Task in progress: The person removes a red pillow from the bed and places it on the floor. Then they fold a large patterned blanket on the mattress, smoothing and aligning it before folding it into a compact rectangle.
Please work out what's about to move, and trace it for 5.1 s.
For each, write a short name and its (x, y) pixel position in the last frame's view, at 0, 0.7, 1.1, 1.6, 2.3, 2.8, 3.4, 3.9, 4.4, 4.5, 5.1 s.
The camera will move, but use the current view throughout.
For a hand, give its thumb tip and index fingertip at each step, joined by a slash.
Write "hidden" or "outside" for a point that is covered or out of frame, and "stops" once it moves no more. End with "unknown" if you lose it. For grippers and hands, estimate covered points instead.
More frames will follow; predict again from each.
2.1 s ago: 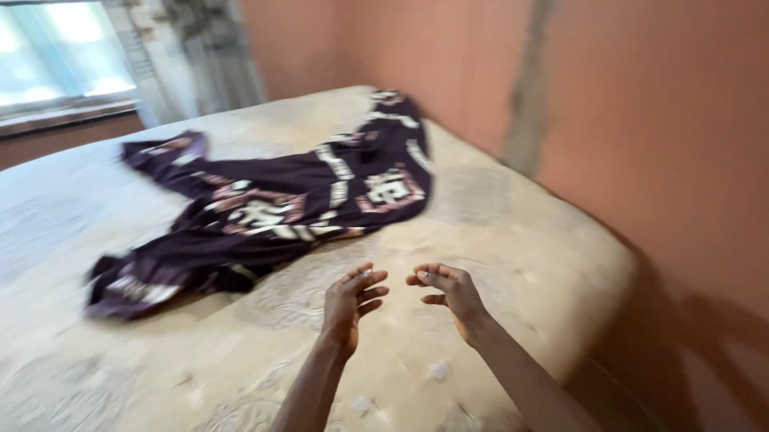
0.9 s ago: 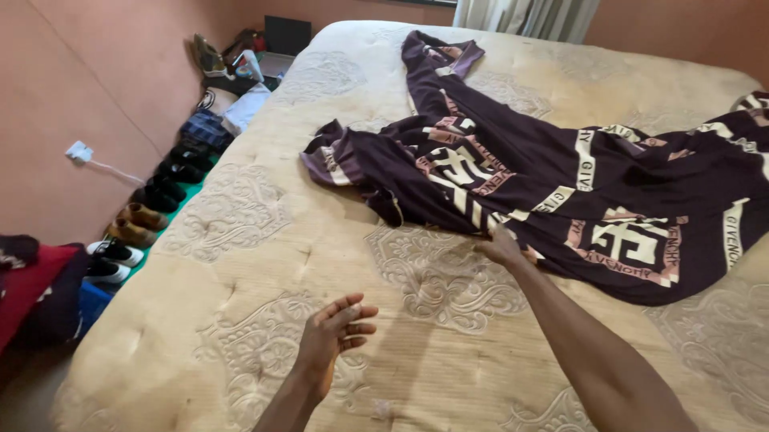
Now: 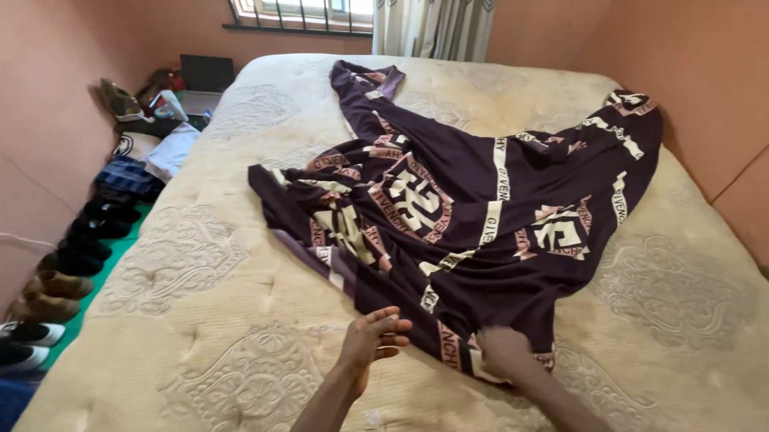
dark purple patterned blanket: (463, 222) (387, 263) (403, 271) (369, 316) (375, 318) (371, 319) (364, 336) (339, 364) (379, 322) (380, 323) (331, 373)
left hand: (397, 318)/(399, 311) (328, 352)/(324, 352) (370, 383)/(363, 377) (326, 374)/(333, 388) (202, 312)/(196, 308) (298, 345)/(300, 356) (299, 389)/(301, 370) (283, 387)/(273, 395) (323, 396)/(323, 400) (316, 388)/(318, 390) outside
right hand: (489, 357)/(485, 350) outside (448, 419)/(452, 409) (340, 371)/(344, 374) (456, 425)/outside (474, 362)/(483, 337) outside outside outside outside (344, 376)/(371, 333)

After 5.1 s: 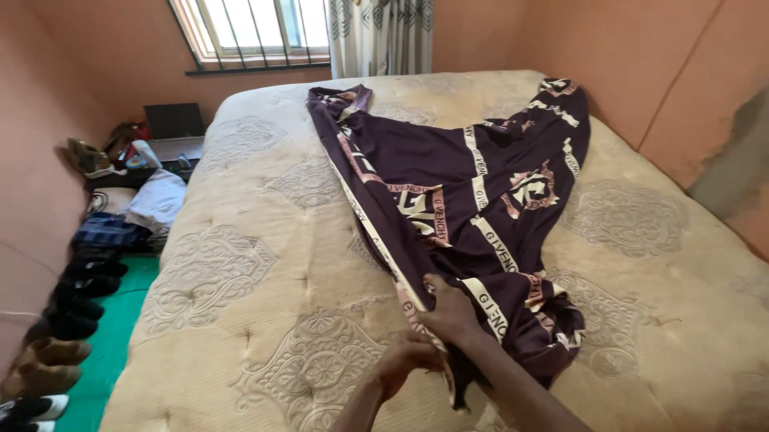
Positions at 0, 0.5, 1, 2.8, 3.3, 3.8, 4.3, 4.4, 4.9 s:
dark purple patterned blanket: (463, 228) (437, 229) (448, 230) (451, 257) (443, 256) (414, 272) (410, 278) (411, 280) (414, 265)
left hand: (439, 357)/(443, 359) (348, 283)/(363, 279) (326, 252)/(329, 247) (339, 267)/(340, 258) (258, 263)/(251, 259) (167, 337)/(137, 311) (231, 353)/(182, 357) (272, 352)/(251, 350) outside/(419, 365)
right hand: (414, 312)/(425, 277) (416, 361)/(421, 376) outside outside/(488, 397) (468, 414)/(464, 406) (496, 411)/(488, 386) (507, 405)/(498, 386) (506, 413)/(495, 381) (507, 426)/(524, 383)

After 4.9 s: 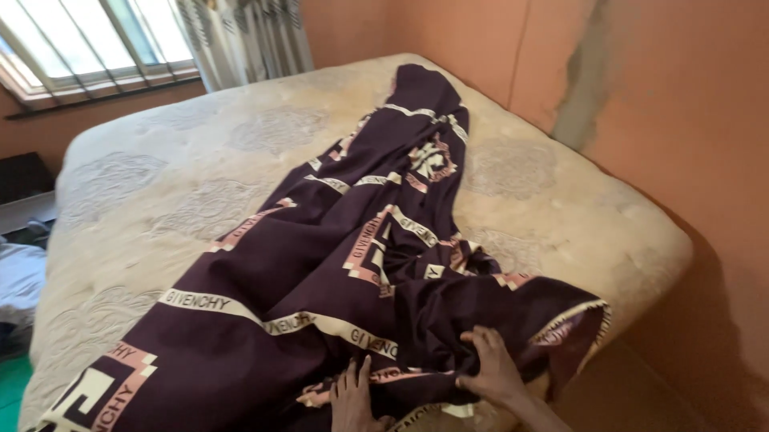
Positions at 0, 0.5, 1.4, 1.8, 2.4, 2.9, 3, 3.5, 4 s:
dark purple patterned blanket: (336, 264) (359, 267) (373, 281) (358, 270) (348, 255) (342, 252) (344, 251) (409, 228) (411, 236)
left hand: (392, 416)/(367, 357) (443, 400)/(436, 348) (463, 395)/(462, 408) (295, 341)/(301, 354) (308, 289)/(313, 272) (399, 376)/(364, 373) (401, 365)/(389, 372) (576, 245)/(571, 238) (520, 315)/(505, 309)
right hand: (457, 380)/(462, 337) (500, 363)/(497, 303) (536, 290)/(528, 275) (479, 348)/(475, 354) (452, 302)/(450, 288) (487, 302)/(488, 299) (498, 279)/(494, 283) (613, 59)/(615, 58) (543, 298)/(530, 282)

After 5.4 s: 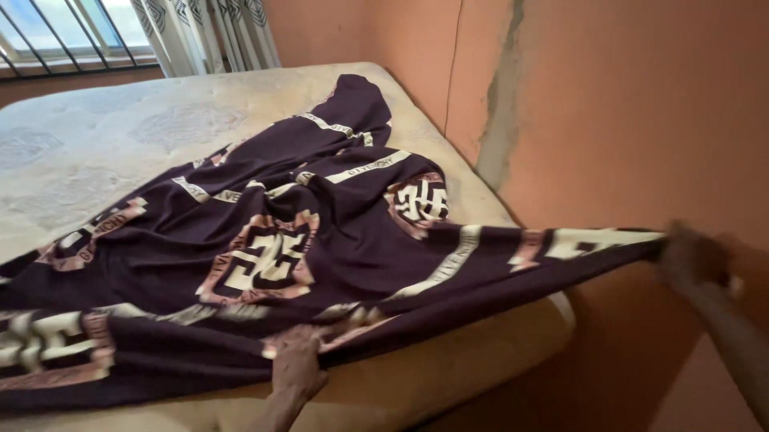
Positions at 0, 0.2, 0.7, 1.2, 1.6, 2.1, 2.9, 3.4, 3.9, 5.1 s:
dark purple patterned blanket: (282, 252) (304, 264) (316, 261) (316, 261) (316, 261) (316, 261) (79, 293) outside outside outside
left hand: (321, 372)/(320, 354) (372, 398)/(367, 383) (392, 391)/(383, 376) (266, 388)/(261, 381) outside outside outside outside outside outside
right hand: (651, 245)/(665, 243) (635, 302)/(638, 293) (475, 345)/(469, 327) (318, 368)/(311, 351) (81, 383)/(91, 370) outside outside outside outside outside

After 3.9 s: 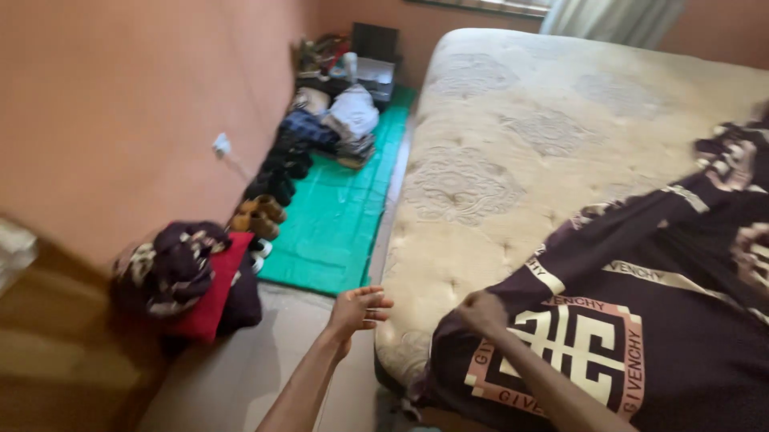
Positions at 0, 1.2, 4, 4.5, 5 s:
dark purple patterned blanket: (637, 306) (678, 235) (532, 207) (543, 220) (558, 236)
left hand: (383, 295)/(382, 290) (480, 227)/(477, 232) (378, 173)/(385, 180) (416, 264)/(426, 268) (415, 309)/(419, 312)
right hand: (461, 308)/(460, 308) (476, 256)/(477, 262) (347, 278)/(362, 280) (411, 352)/(412, 350) (433, 362)/(440, 380)

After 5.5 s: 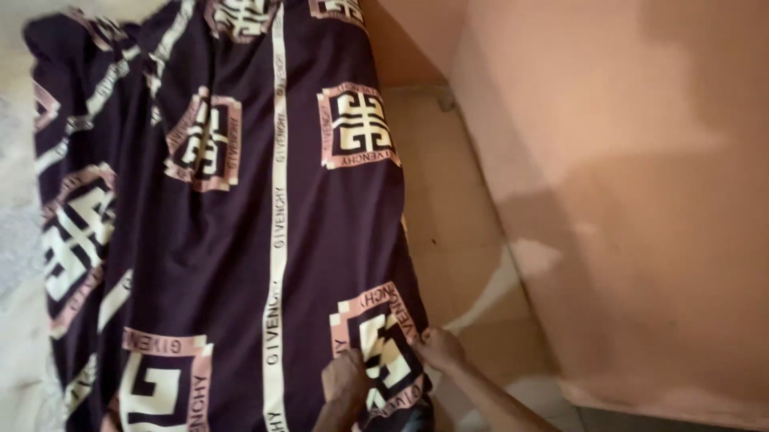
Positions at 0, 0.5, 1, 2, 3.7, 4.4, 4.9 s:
dark purple patterned blanket: (234, 210) (236, 214) (229, 205) (282, 148) (272, 125) (286, 130) (284, 122)
left hand: (375, 376)/(347, 356) (375, 352)/(371, 355) (342, 347)/(332, 339) (433, 235)/(430, 237) (383, 211)/(380, 209) (413, 200)/(414, 201) (415, 187)/(410, 193)
right hand: (406, 335)/(422, 347) (515, 346)/(520, 357) (427, 343)/(434, 355) (464, 237)/(467, 246) (376, 144)/(367, 148) (413, 154)/(404, 145) (416, 134)/(413, 138)

